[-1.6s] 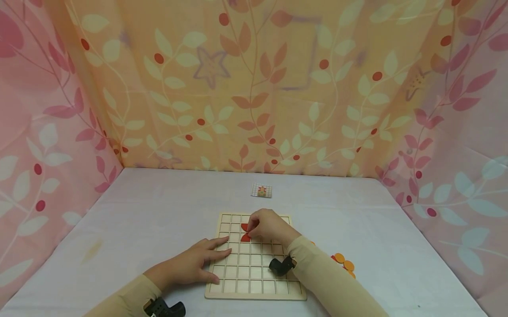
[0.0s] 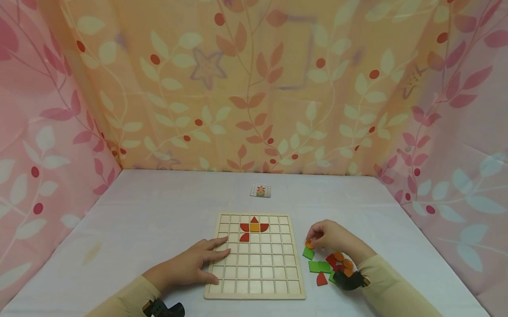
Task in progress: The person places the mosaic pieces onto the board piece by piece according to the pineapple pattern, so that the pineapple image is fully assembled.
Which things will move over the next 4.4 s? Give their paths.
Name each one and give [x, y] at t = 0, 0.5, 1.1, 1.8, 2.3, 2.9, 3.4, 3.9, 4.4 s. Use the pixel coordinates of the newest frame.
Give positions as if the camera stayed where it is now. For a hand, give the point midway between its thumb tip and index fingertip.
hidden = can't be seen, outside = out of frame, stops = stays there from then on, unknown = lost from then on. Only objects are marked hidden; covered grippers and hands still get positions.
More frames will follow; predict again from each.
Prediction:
orange round tile: [310, 244] [311, 243] [292, 235] [259, 231] [254, 237] stops
right hand: [309, 246] [310, 246] [291, 234] [258, 230] [254, 236] [253, 237] [255, 236] [279, 227] [311, 236]

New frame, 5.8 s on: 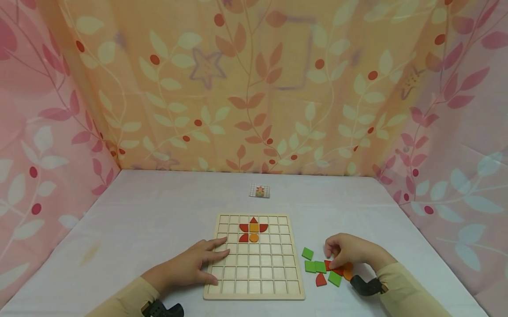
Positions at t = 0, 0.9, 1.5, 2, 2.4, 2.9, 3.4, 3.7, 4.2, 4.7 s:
red quarter-circle tile: [329, 265] [328, 265] [325, 253] [308, 239] [288, 235] [271, 233] [265, 238] stops
right hand: [328, 265] [326, 266] [324, 258] [307, 244] [288, 236] [267, 230] [261, 236] [261, 237] [263, 239] [269, 233]

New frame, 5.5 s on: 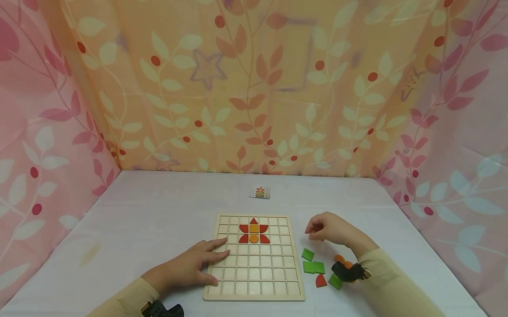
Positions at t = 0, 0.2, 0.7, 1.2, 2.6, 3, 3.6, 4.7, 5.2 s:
orange round tile: [338, 258] [338, 258] [338, 258] [339, 258] [339, 254] [342, 252] [340, 252] [257, 242] [243, 247]
right hand: [307, 238] [313, 245] [322, 264] [333, 261] [339, 261] [339, 259] [337, 259] [255, 240] [240, 246]

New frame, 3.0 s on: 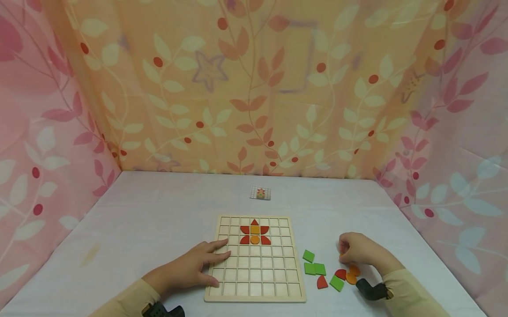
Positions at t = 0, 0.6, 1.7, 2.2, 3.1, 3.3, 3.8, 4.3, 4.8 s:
orange round tile: [343, 254] [341, 253] [258, 243] [244, 248] stops
right hand: [341, 260] [338, 260] [256, 241] [241, 247] [253, 243] [268, 239] [299, 245] [309, 258] [306, 251]

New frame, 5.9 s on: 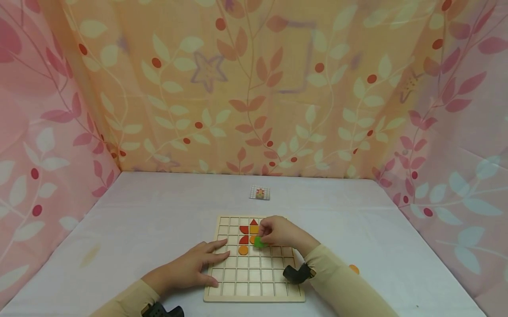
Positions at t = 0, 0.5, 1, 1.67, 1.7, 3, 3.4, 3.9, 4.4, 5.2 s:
orange round tile: [354, 269] [354, 269] [354, 269] hidden hidden [354, 271] [353, 269] [345, 264] [344, 263] [287, 245]
right hand: [259, 241] [255, 248] [255, 249] [269, 241] [271, 240] [348, 266] [352, 272] [348, 268] [341, 265] [287, 244]

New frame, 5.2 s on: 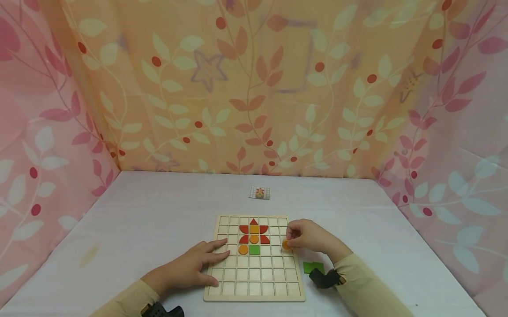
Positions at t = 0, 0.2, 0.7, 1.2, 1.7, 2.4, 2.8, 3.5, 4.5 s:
orange round tile: [287, 245] [275, 244] [267, 249] stops
green square tile: [309, 268] [309, 268] [309, 268] [309, 268] [309, 268] [309, 268] [309, 268] [308, 267] [281, 250]
right hand: [286, 244] [274, 242] [266, 247] [266, 250] [266, 251] [295, 242] [307, 253] [309, 270] [280, 249]

